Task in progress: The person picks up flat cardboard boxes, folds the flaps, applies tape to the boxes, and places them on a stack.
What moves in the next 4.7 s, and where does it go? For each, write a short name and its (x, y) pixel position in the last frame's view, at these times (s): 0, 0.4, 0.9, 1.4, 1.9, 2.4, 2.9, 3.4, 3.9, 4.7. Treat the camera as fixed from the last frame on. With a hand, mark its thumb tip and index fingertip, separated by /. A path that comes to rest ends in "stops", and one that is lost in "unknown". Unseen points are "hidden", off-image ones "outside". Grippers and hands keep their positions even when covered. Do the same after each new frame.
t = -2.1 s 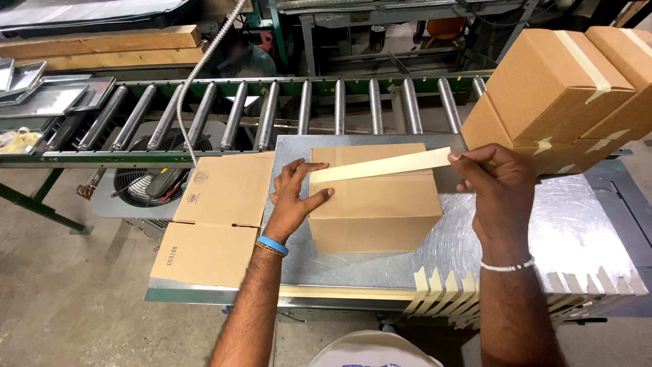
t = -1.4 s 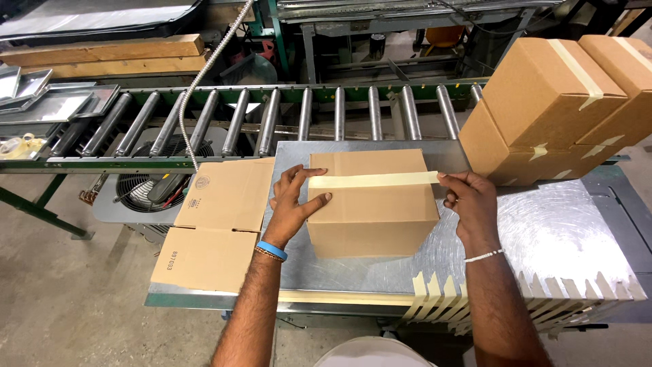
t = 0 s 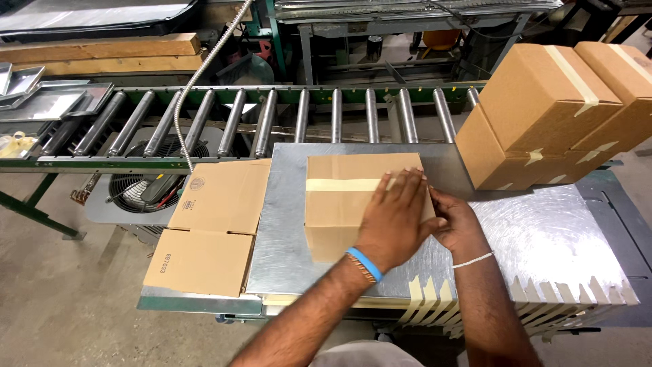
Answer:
small cardboard box: (365, 204) (365, 203) (369, 206) (369, 205) (373, 213) (360, 216) (356, 219) (362, 218) (362, 226) (363, 205)
masking tape strip: (359, 185) (359, 186) (370, 187) (369, 185) (371, 207) hidden hidden hidden hidden hidden
left hand: (445, 221)/(424, 181) (442, 220)/(417, 183) (344, 202)/(322, 177) (343, 201)/(316, 176) (344, 236)/(298, 193) (326, 240)/(303, 211) (343, 232)/(318, 207) (329, 221)/(297, 187) (332, 226)/(328, 206) (363, 238)/(341, 194)
right hand: (425, 183)/(419, 184) (426, 184)/(420, 185) (429, 189)/(421, 186) (419, 211)/(409, 209) (449, 190)/(425, 200) (429, 223)/(432, 202) (398, 218)/(397, 217) (388, 225)/(414, 178) (388, 223)/(417, 194) (418, 278)/(414, 265)

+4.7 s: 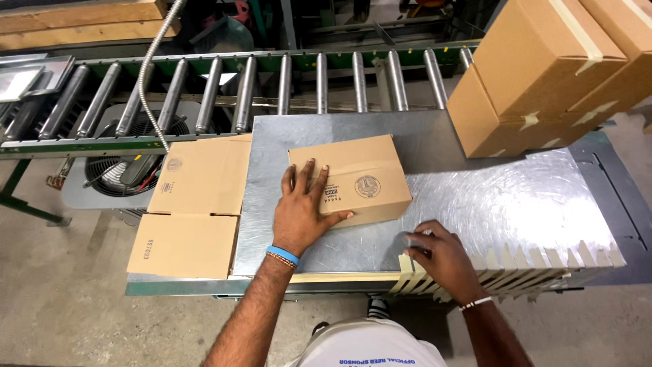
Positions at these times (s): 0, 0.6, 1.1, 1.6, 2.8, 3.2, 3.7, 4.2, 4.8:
masking tape strip: (404, 272) (402, 278) (403, 308) (417, 340) (369, 199) (352, 171) (331, 169) (335, 169) (340, 169)
left hand: (351, 216)/(326, 170) (349, 211)/(329, 169) (351, 209)/(328, 167) (350, 209)/(328, 167) (388, 199)/(357, 176) (336, 204)/(324, 190) (280, 190)/(274, 188) (285, 178)/(284, 182) (295, 180)/(294, 187)
right hand: (408, 251)/(404, 238) (410, 262)/(407, 264) (421, 313)/(431, 325) (425, 313)/(437, 326) (366, 159)/(379, 140) (367, 151)/(389, 140) (371, 152)/(394, 143) (391, 157)/(405, 150) (398, 158)/(408, 149)

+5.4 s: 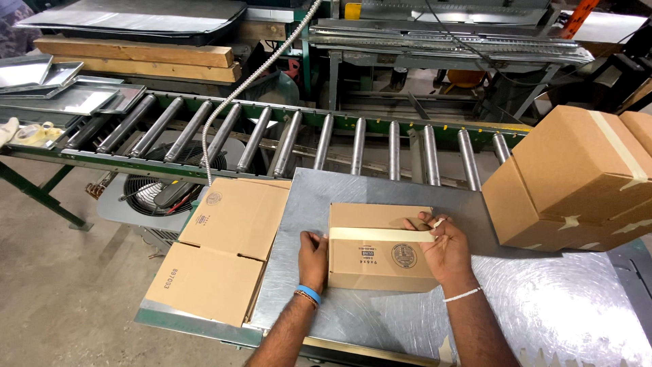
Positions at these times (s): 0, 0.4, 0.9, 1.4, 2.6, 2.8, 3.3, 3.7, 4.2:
left hand: (323, 235)/(318, 240) (323, 226)/(319, 227) (321, 241)/(324, 239) (349, 251)/(346, 222) (350, 251)/(346, 221) (350, 252)/(346, 220) (349, 251)/(346, 219) (444, 277)/(431, 236) (432, 274)/(406, 230)
right hand: (431, 232)/(442, 227) (430, 233)/(441, 225) (429, 234)/(441, 226) (431, 232)/(442, 226) (449, 236)/(449, 236) (447, 235)/(448, 237) (433, 240)/(430, 239) (434, 244)/(431, 245) (432, 245)/(425, 244)

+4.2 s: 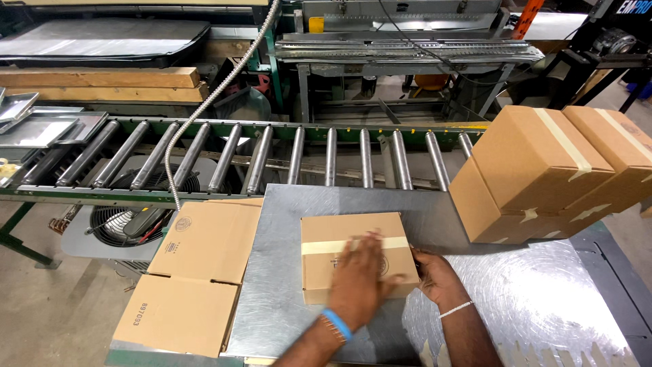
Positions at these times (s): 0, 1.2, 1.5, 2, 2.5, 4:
small cardboard box: (357, 257) (360, 255) (360, 254) (360, 254) (380, 253) (450, 217)
masking tape strip: (346, 246) (359, 244) (360, 243) (359, 244) (386, 237) (453, 196)
left hand: (407, 279)/(380, 238) (330, 272)/(309, 239) (329, 272)/(310, 239) (330, 269)/(303, 234) (325, 238)/(321, 227) (387, 249)/(377, 235)
right hand: (409, 249)/(403, 248) (418, 237)/(410, 242) (408, 259)/(402, 249) (406, 256)/(397, 253) (398, 310)/(419, 241) (430, 260)/(442, 236)

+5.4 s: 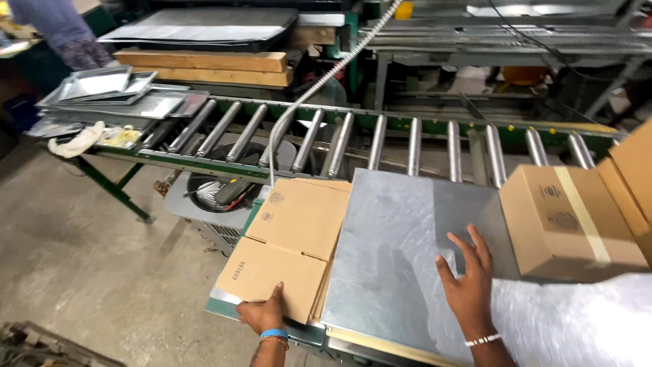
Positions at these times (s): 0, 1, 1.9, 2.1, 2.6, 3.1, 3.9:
folding cardboard box: (285, 248) (234, 236) (532, 266) (506, 243) (510, 251) (542, 248) (502, 243)
left hand: (281, 285)/(253, 300) (163, 272)/(158, 263) (338, 253)/(366, 216) (350, 265)/(353, 224) (418, 307)/(376, 229) (408, 262)/(410, 209) (416, 256)/(383, 191)
right hand: (440, 257)/(450, 238) (496, 271)/(525, 244) (589, 278)/(581, 256) (540, 307)/(594, 256) (543, 258)/(527, 223) (517, 282)/(509, 229) (505, 275)/(549, 202)

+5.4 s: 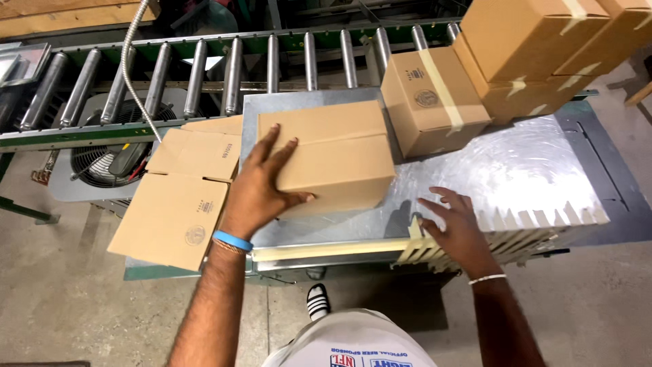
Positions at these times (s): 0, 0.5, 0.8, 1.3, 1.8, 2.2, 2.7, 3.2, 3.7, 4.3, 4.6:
masking tape strip: (414, 236) (414, 236) (410, 238) (412, 241) (410, 241) (413, 277) (417, 324) (338, 182) (339, 146) (318, 130) (302, 128)
left hand: (313, 200)/(299, 138) (321, 197)/(304, 135) (321, 196)/(304, 134) (322, 196)/(305, 134) (321, 196)/(304, 135) (320, 196)/(303, 134) (317, 197)/(303, 135) (318, 194)/(307, 134) (330, 166)/(305, 138) (289, 163)/(289, 146) (248, 154)/(250, 150)
right hand: (421, 224)/(417, 201) (421, 227)/(420, 211) (416, 216)/(412, 214) (422, 220)/(414, 215) (417, 218)/(412, 214) (436, 278)/(429, 280) (431, 277)/(426, 276) (345, 151)/(364, 136) (345, 128)/(366, 92) (353, 119)/(382, 104) (364, 118)/(387, 104)

